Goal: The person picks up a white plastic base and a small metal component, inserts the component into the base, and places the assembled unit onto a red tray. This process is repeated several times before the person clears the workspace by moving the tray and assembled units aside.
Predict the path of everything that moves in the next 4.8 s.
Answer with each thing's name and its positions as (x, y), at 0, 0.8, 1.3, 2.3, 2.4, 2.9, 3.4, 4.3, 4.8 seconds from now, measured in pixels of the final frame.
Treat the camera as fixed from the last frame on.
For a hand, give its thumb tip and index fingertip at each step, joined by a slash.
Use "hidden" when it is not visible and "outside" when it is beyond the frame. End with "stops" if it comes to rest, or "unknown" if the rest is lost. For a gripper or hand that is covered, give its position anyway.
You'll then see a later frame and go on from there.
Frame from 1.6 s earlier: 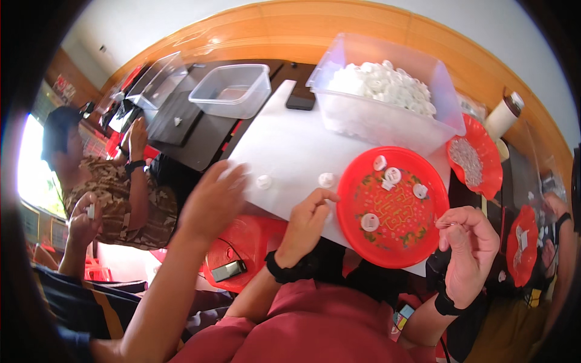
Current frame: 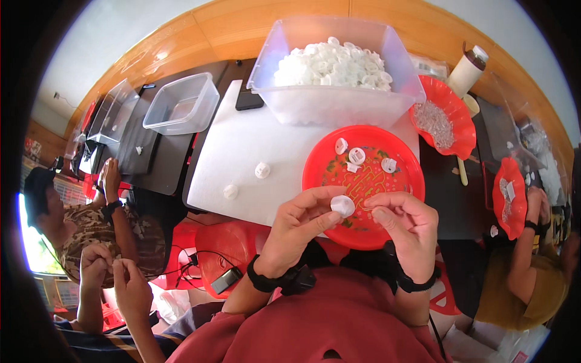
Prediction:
white round plastic base: (342, 206) (298, 206) (262, 209) (206, 211) (207, 211) (208, 207) (271, 166) (205, 152) (191, 154)
small metal wire component: (367, 208) (328, 205) (283, 208) (209, 212) (212, 212) (220, 205) hidden hidden (193, 187)
left hand: (336, 217)/(341, 191) (302, 211)/(302, 189) (237, 221)/(241, 204) (206, 221)/(205, 201) (208, 221)/(208, 203) (209, 217)/(209, 200) (264, 167)/(274, 143) (213, 161)/(215, 109) (167, 157)/(223, 120)
right hand: (376, 213)/(375, 204) (339, 200)/(333, 198) (172, 253)/(173, 251) (214, 209)/(211, 205) (217, 208)/(215, 205) (225, 203)/(222, 200) (286, 168)/(280, 161) (246, 134)/(233, 137) (201, 185)/(199, 174)

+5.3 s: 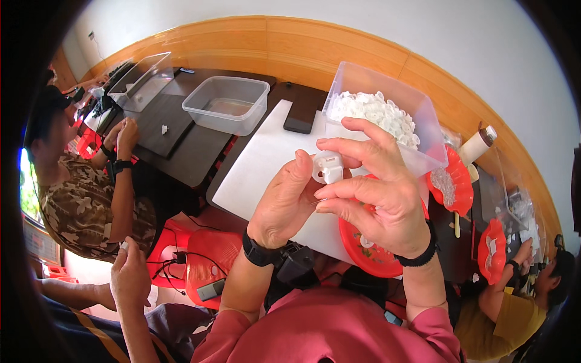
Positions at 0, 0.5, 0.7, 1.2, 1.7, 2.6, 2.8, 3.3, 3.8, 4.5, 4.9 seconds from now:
white round plastic base: (328, 168) (356, 168) (359, 172) (352, 170) (361, 164) (377, 167) (367, 162) (381, 164) (444, 171) (400, 170) (341, 138)
small metal wire component: (326, 192) (341, 202) (346, 209) (362, 206) (378, 202) (396, 161) (387, 158) (408, 167) (457, 171) (460, 175) (454, 173)
left hand: (287, 146)/(345, 154) (336, 175)/(355, 144) (336, 176)/(361, 146) (329, 158)/(362, 143) (338, 144)/(378, 138) (350, 148)/(391, 163) (338, 146)/(382, 149) (353, 147)/(395, 141) (447, 165)/(471, 150) (412, 178)/(428, 170) (321, 143)/(350, 143)
right hand: (328, 206)/(328, 194) (352, 208)/(359, 192) (358, 213)/(365, 198) (349, 211)/(356, 197) (389, 209)/(401, 195) (410, 167)/(408, 162) (400, 162)/(397, 156) (421, 177)/(419, 166) (468, 181)/(465, 171) (468, 186)/(468, 172) (464, 188)/(462, 175)

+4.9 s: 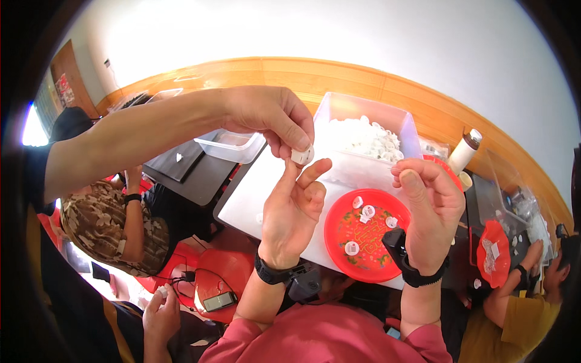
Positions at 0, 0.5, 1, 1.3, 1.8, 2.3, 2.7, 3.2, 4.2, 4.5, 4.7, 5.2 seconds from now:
white round plastic base: (302, 154) (295, 152) (295, 152) (303, 153) (323, 173) (307, 179) (308, 186) (306, 187) (314, 183) (309, 191) (304, 190) (310, 193)
small metal wire component: (392, 167) (364, 164) (339, 162) (331, 154) (328, 163) (325, 173) (324, 176) (321, 177) (328, 175) (321, 179) (319, 184) (326, 187)
left hand: (288, 159)/(311, 158) (283, 172)/(308, 164) (287, 165)/(309, 154) (291, 163)/(305, 153) (317, 184)/(321, 179) (305, 191)/(305, 184) (305, 199)/(306, 189) (302, 204)/(304, 192) (338, 241)/(344, 180) (309, 205)/(301, 175) (302, 204)/(293, 171) (302, 210)/(304, 172)
right hand: (404, 178)/(402, 168) (381, 181)/(379, 173) (351, 163)/(348, 156) (342, 154)/(338, 151) (343, 169)/(336, 167) (336, 172)/(328, 167) (337, 175)/(326, 170) (332, 175)/(323, 172) (337, 173)/(330, 170) (334, 176)/(324, 175) (328, 184)/(321, 180) (330, 192)/(328, 180)

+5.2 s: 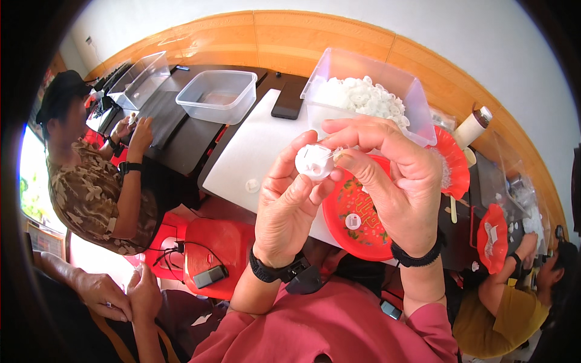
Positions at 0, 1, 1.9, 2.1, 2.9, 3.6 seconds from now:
white round plastic base: (314, 162) (327, 169) (326, 182) (322, 181) (313, 180) (313, 182)
small metal wire component: (336, 153) (411, 120) (360, 176) (361, 178) (330, 171) (314, 175)
left hand: (301, 182)/(303, 133) (312, 189)/(319, 139) (319, 203)/(318, 153) (316, 202)/(312, 151) (296, 191)/(311, 158) (299, 196)/(307, 159)
right hand: (340, 160)/(339, 145) (430, 121)/(402, 114) (370, 179)/(363, 169) (370, 180)/(361, 168) (341, 175)/(334, 164) (328, 174)/(320, 167)

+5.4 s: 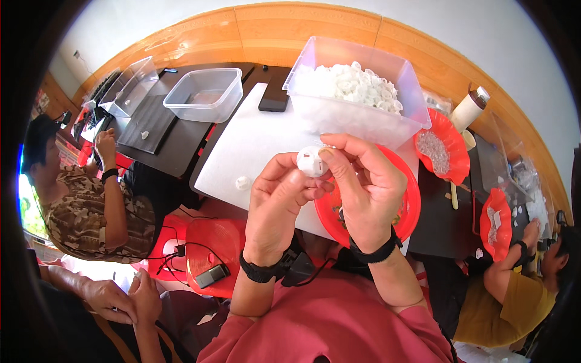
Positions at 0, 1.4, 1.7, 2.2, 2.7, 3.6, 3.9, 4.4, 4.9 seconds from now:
white round plastic base: (312, 162) (287, 165) (277, 167) (275, 147) (280, 117) (308, 105) (313, 102) (379, 70) (396, 74)
small metal wire component: hidden (304, 158) (304, 157) hidden hidden hidden hidden hidden (419, 79)
left hand: (299, 173)/(307, 157) (276, 177)/(280, 162) (264, 177)/(273, 164) (263, 161)/(269, 146) (266, 131)/(271, 117) (301, 114)/(302, 107) (305, 112)/(305, 104) (365, 70)/(368, 67) (391, 80)/(387, 75)
right hand: (329, 156)/(328, 140) (317, 167)/(319, 156) (316, 166)/(318, 156) (336, 152)/(338, 140) (416, 97)/(397, 89) (357, 93)/(347, 93) (375, 85)/(364, 84) (419, 84)/(422, 73) (421, 87)/(426, 77)

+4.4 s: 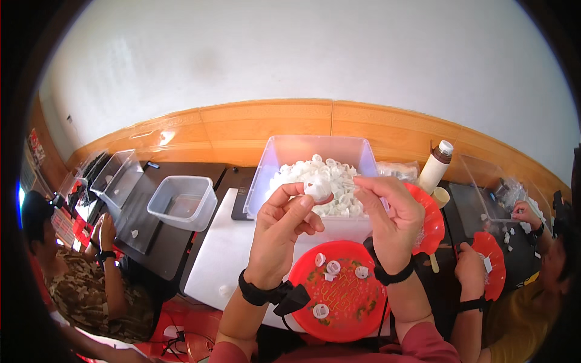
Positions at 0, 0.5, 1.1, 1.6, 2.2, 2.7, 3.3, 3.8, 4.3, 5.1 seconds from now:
white round plastic base: (318, 189) (338, 183) (335, 180) (333, 180) (326, 180) (326, 180) (332, 180) stops
small metal wire component: hidden (361, 184) (347, 181) (346, 183) stops
left hand: (303, 195)/(308, 187) (332, 194)/(330, 186) (330, 191)/(325, 184) stops

